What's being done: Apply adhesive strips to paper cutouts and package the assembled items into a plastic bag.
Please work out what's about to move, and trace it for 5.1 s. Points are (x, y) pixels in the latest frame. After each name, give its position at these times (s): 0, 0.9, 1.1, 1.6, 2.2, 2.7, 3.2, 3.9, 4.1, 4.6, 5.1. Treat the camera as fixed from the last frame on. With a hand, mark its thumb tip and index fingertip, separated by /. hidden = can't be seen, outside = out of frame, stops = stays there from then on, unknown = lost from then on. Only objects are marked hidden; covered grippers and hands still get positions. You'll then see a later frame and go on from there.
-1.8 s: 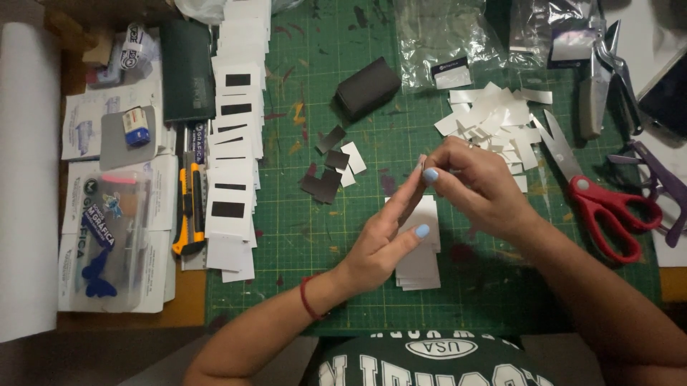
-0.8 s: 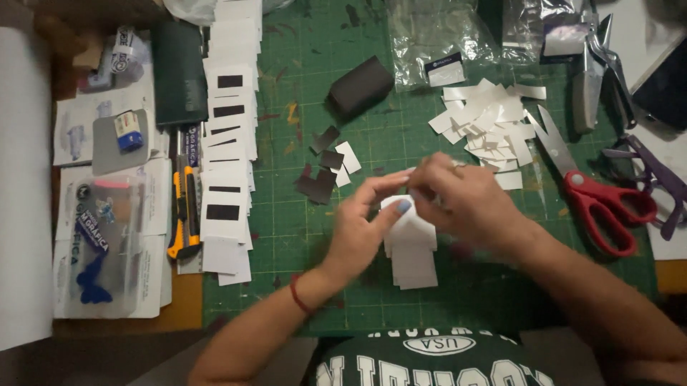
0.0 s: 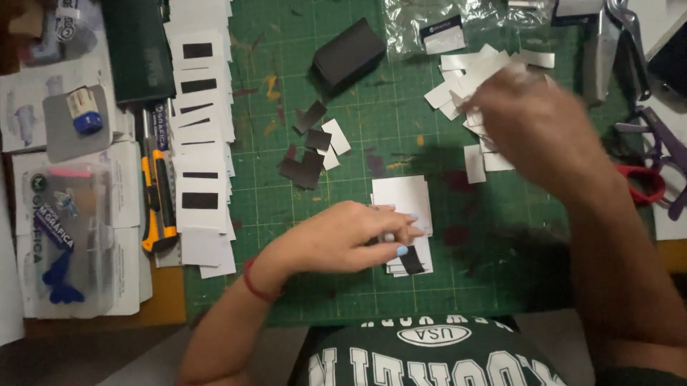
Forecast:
black adhesive strip: (411, 259) (401, 187) (408, 191) (409, 191) (395, 189) (395, 189) (395, 189) (395, 188) (393, 187) (396, 185) (390, 179)
white paper card: (404, 202) (404, 202) (404, 202) (404, 202) (404, 202) (404, 202) (404, 202) (392, 198) (390, 197) (394, 195) (390, 190)
left hand: (397, 250)/(404, 249) (378, 182)/(389, 181) (384, 194)/(385, 187) (362, 184)/(368, 171) (405, 265)/(395, 228) (402, 264)/(397, 226) (409, 269)/(394, 229) (402, 244)/(381, 185) (401, 242)/(380, 186) (401, 241)/(378, 183) (399, 233)/(371, 176)
right hand: (486, 121)/(468, 105) (444, 151)/(423, 144) (419, 171)/(397, 179) (432, 179)/(430, 183) (410, 178)/(413, 180) (411, 177)/(413, 179) (409, 176)/(414, 181) (407, 173)/(414, 179) (403, 175)/(414, 175) (419, 177)/(434, 167) (423, 149)/(412, 141)

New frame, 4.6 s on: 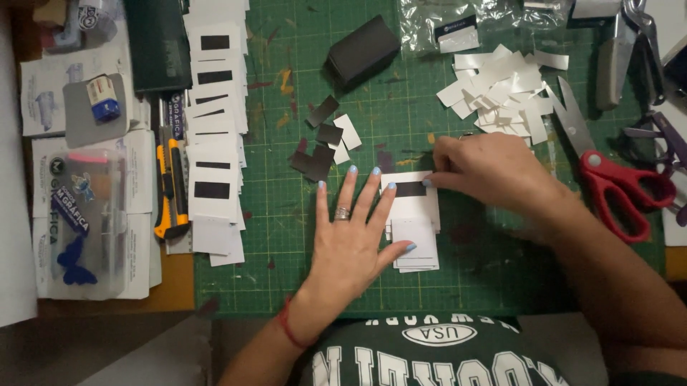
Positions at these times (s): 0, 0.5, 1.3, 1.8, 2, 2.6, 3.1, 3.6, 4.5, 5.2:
black adhesive strip: (409, 189) (404, 183) (405, 178) (403, 177) (403, 184) (393, 192) (384, 210) (323, 196) (213, 194) (211, 193)
white paper card: (410, 198) (407, 192) (407, 186) (406, 185) (407, 191) (396, 201) (391, 215) (324, 205) (215, 204) (213, 203)
left hand: (412, 244)/(392, 186) (411, 237)/(385, 178) (410, 230)/(387, 174) (410, 228)/(387, 171) (411, 228)/(388, 172) (380, 206)/(355, 160) (376, 209)/(379, 211) (310, 203)/(314, 196) (205, 200)/(189, 167) (365, 147)/(336, 116)
right hand: (432, 181)/(448, 172) (438, 153)/(426, 145) (428, 136)/(412, 124) (425, 142)/(407, 118) (419, 158)/(400, 119) (420, 177)/(392, 150) (400, 204)/(407, 204) (408, 189)/(409, 195) (424, 167)/(417, 167) (447, 140)/(437, 137)

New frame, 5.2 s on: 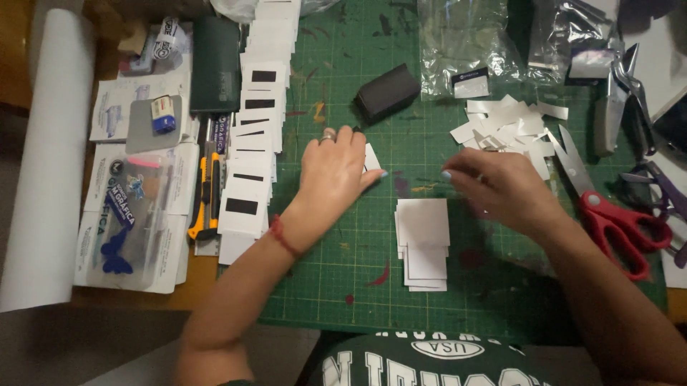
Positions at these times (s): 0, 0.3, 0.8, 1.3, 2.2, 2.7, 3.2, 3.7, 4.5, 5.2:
black adhesive strip: hidden hidden hidden (435, 168) (443, 159) (446, 160) (451, 167) (452, 166) (455, 162) (454, 161)
left hand: (380, 177)/(355, 148) (379, 160)/(352, 156) (358, 155)/(353, 162) (409, 166)/(416, 173) (410, 166)/(425, 160) (435, 204)/(443, 151) (413, 187)/(441, 158) (423, 200)/(449, 161) (433, 215)/(451, 160) (433, 219)/(449, 162)
right hand: (455, 176)/(446, 173) (452, 176)/(444, 173) (452, 176)/(444, 173) (443, 178)/(444, 168) (467, 163)/(463, 165) (454, 170)/(450, 166) (466, 166)/(460, 152) (468, 167)/(462, 157) (456, 176)/(455, 169) (460, 172)/(455, 170)

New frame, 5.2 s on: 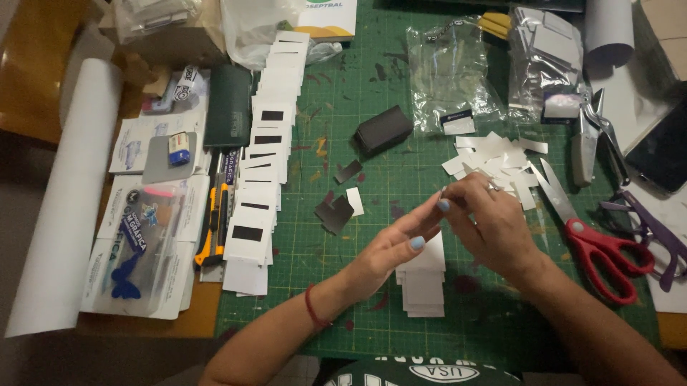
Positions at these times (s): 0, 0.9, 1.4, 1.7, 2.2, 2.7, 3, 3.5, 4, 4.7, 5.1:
black adhesive strip: (442, 194) (442, 194) (425, 213) (417, 207) (411, 195) (412, 204) (414, 201) (425, 200) (425, 206) (440, 224) (420, 256)
white backing paper: (443, 190) (443, 190) (426, 206) (430, 205) hidden hidden hidden hidden hidden hidden hidden
left hand: (423, 247)/(437, 195) (426, 257)/(437, 195) (429, 228)/(429, 205) (409, 210)/(410, 205) (392, 199)/(394, 192) (392, 202)/(396, 185) (396, 204)/(401, 189) (413, 213)/(412, 194) (412, 213)/(415, 206) (428, 352)/(433, 305) (422, 336)/(428, 297)
right hand: (449, 204)/(444, 202) (450, 202)/(446, 200) (429, 225)/(426, 219) (441, 211)/(437, 209) (518, 146)/(514, 117) (434, 219)/(431, 211) (439, 212)/(434, 209) (446, 202)/(447, 201) (448, 202)/(447, 200) (465, 226)/(462, 230) (435, 246)/(434, 247)

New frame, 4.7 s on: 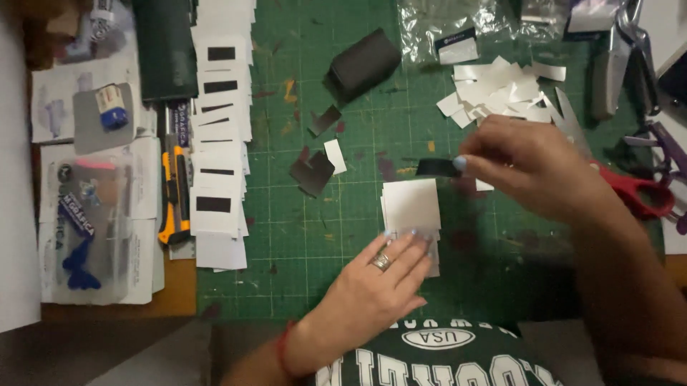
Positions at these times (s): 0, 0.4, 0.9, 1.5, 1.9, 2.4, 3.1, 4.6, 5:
black adhesive strip: (438, 167) (414, 202) (410, 201) (409, 199) (408, 198) (413, 196) (413, 193) (408, 187) (406, 187)
left hand: (424, 303)/(429, 257) (417, 286)/(424, 248) (414, 276)/(424, 249) (414, 275)/(424, 248) (414, 275)/(422, 249) (414, 247)/(404, 201) (411, 240)/(401, 196) (411, 234)/(389, 184) (414, 234)/(391, 185)
right hand: (467, 168)/(462, 173) (432, 192)/(430, 193) (427, 191)/(427, 192) (424, 187)/(430, 191) (422, 188)/(429, 191) (420, 187)/(431, 189) (439, 177)/(445, 166) (423, 163)/(406, 146) (429, 155)/(409, 144)

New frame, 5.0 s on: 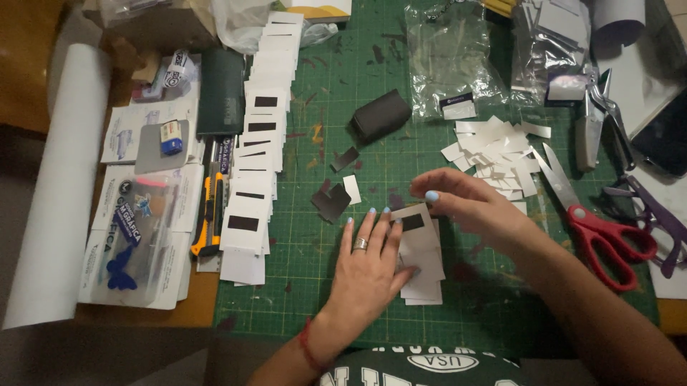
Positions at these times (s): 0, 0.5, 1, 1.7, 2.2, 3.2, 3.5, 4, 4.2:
black adhesive strip: (411, 222) (410, 224) (391, 228) (237, 220) (242, 224) stops
white paper card: (414, 231) (414, 233) (394, 238) (239, 229) stops
black adhesive strip with white backing: (352, 189) (352, 189) (352, 189) (352, 189) (352, 189) (424, 186) (432, 177) (428, 185) (432, 186)
left hand: (418, 269)/(398, 223) (416, 270)/(399, 217) (385, 248)/(359, 201) (233, 226)/(225, 203) (350, 200)/(328, 186) (412, 192)/(412, 188) (425, 223)/(431, 181) (425, 223)/(429, 177) (418, 215)/(425, 173)
right hand: (432, 197)/(414, 187) (427, 200)/(414, 179) (424, 226)/(403, 200) (429, 204)/(414, 185) (436, 196)/(420, 183) (442, 191)/(436, 187) (436, 188)/(438, 188) (438, 190)/(432, 176) (435, 191)/(435, 175)

